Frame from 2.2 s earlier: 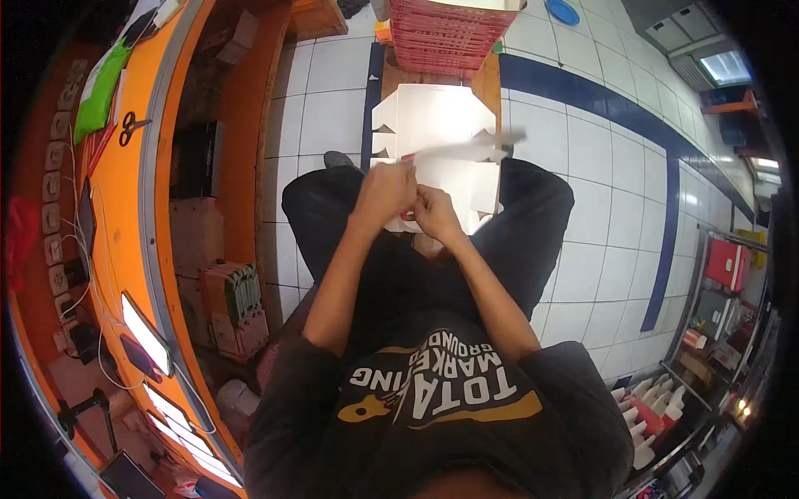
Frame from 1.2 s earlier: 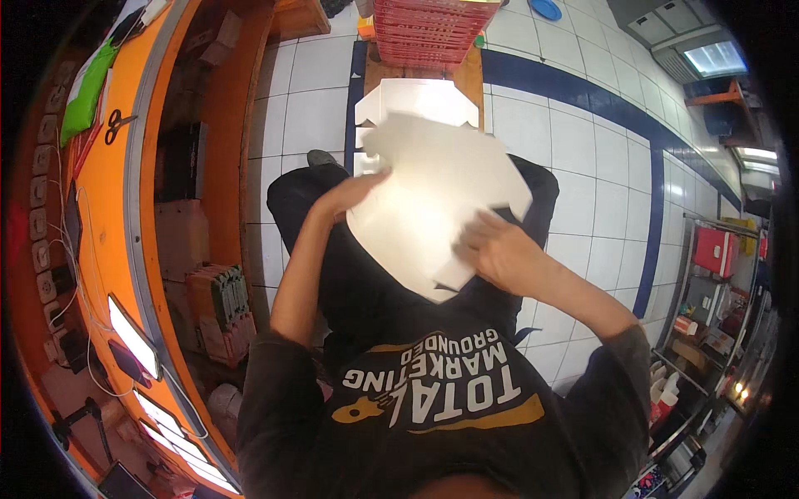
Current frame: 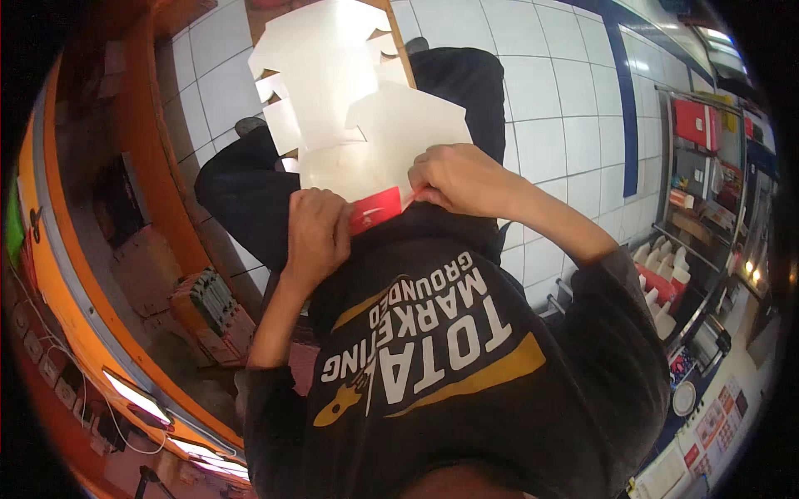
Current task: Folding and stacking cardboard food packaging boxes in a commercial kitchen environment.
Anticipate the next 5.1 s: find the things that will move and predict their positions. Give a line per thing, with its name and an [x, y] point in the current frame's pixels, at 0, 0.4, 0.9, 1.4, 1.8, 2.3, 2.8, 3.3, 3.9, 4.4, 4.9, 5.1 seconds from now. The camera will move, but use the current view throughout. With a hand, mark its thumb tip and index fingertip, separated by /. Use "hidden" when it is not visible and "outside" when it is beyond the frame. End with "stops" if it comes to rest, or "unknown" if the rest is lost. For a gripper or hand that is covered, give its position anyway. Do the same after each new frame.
red and white cardboard food box: [381, 162] [360, 140] hidden hidden hidden outside hidden hidden hidden hidden hidden hidden
left hand: [348, 209]/[341, 214] [359, 200]/[356, 199] [195, 39]/[210, 3] outside outside outside [171, 7]/[168, 1] [275, 179]/[263, 172] [317, 147]/[317, 151] [262, 96]/[262, 109] [289, 109]/[292, 102] [249, 95]/[263, 93]
right hand: [421, 196]/[417, 183] [390, 194]/[393, 185] unknown

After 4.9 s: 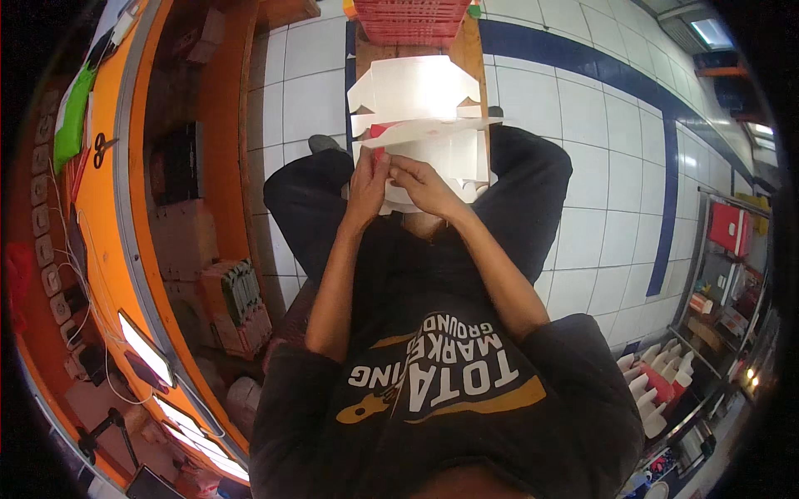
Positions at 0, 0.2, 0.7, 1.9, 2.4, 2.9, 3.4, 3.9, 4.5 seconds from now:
red and white cardboard food box: [422, 152] [417, 148] [451, 210] [420, 175] outside outside outside outside hidden
left hand: [382, 152]/[384, 145] [350, 127]/[359, 127] [399, 254]/[405, 238] [422, 223]/[414, 226] [336, 36]/[366, 1] outside outside outside outside
right hand: [390, 178]/[383, 161] [452, 225]/[441, 178] [457, 248]/[467, 251] [440, 237]/[443, 214] outside outside outside outside [415, 68]/[452, 39]

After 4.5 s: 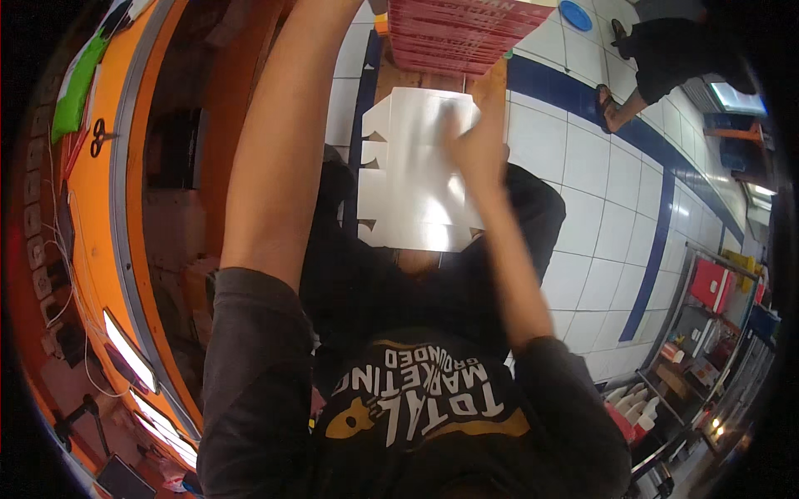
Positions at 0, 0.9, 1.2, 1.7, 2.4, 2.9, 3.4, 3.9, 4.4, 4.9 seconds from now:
red and white cardboard food box: [421, 171] [428, 166] [433, 164] [430, 166] [433, 199] [426, 180] [454, 252] [451, 264] [441, 244] [421, 111]
left hand: outside [397, 252]/[386, 234] [399, 241]/[396, 239] [375, 167]/[371, 173] [395, 207]/[389, 201] [363, 165]/[372, 160] [402, 292]/[401, 282] [422, 293]/[414, 292] [424, 289]/[418, 292] [395, 230]/[402, 212]
right hand: [444, 108]/[486, 83] [411, 178]/[404, 186] [405, 186]/[401, 191] [398, 213]/[394, 203] [404, 211]/[398, 203] [457, 274]/[449, 226] [458, 296]/[467, 298] [446, 306]/[451, 302] [452, 293]/[459, 287] [505, 197]/[503, 160]

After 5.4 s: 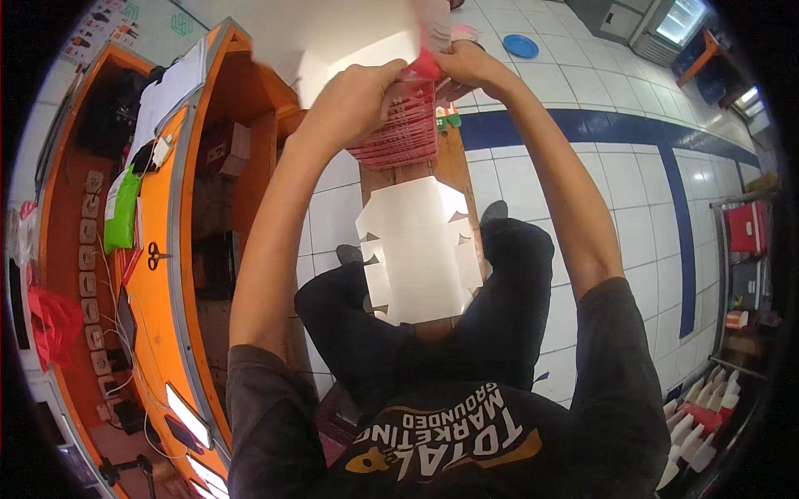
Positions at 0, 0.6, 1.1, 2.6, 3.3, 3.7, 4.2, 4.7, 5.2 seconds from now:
red and white cardboard food box: [418, 249] [418, 249] [418, 249] [416, 253] [413, 249] [421, 251] [431, 276] [457, 308] [455, 319]
left hand: [393, 86]/[400, 65] [388, 98]/[395, 87] [376, 100]/[342, 86] [411, 319]/[403, 311] [399, 302]/[398, 303] [371, 265]/[367, 274] [362, 278]/[356, 262] [410, 339]/[420, 327] [432, 347]/[430, 341]
right hand: [422, 63]/[433, 74] [419, 57]/[424, 57] [415, 35]/[425, 60] [405, 259]/[403, 266] [396, 285]/[397, 285] [391, 299]/[389, 298] [382, 309]/[376, 290] [481, 345]/[482, 342] [457, 357]/[471, 360]

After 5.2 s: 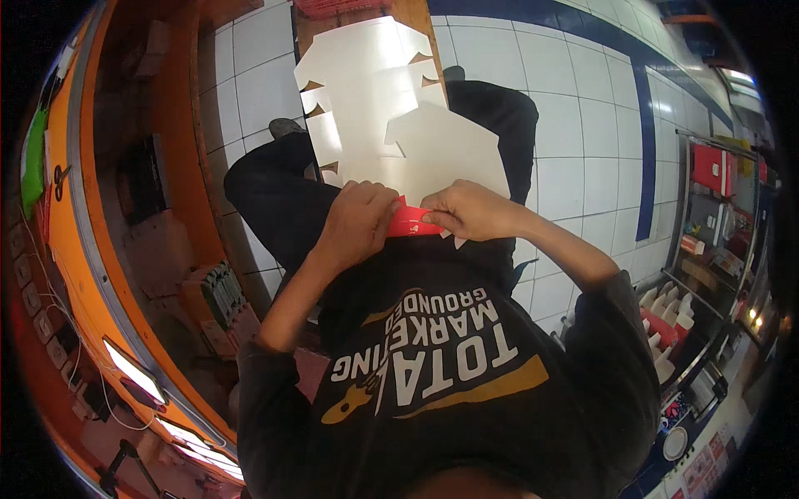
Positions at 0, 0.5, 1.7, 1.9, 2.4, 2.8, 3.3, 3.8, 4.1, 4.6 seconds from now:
red and white cardboard food box: [422, 172] [422, 179] hidden hidden hidden outside hidden hidden hidden hidden
left hand: [395, 209]/[392, 201] [390, 214]/[385, 215] outside outside outside outside [283, 138]/[280, 131] [333, 187]/[319, 173] [342, 186]/[325, 175] [351, 152]/[352, 157]
right hand: [427, 220]/[444, 224] [450, 211]/[456, 199] outside outside outside unknown

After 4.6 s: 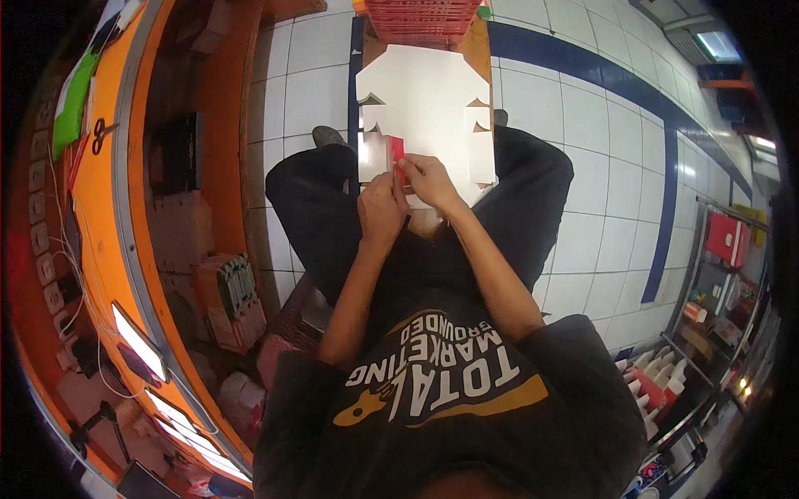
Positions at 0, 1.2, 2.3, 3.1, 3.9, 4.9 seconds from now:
red and white cardboard food box: [424, 128] [408, 143] [446, 206] [414, 139] outside outside
left hand: [397, 180]/[396, 185] [345, 135]/[349, 126] [425, 239]/[414, 243] [424, 205]/[409, 204] outside outside
right hand: [399, 163]/[392, 165] [431, 200]/[419, 172] [453, 258]/[459, 253] [445, 219]/[438, 182] outside outside

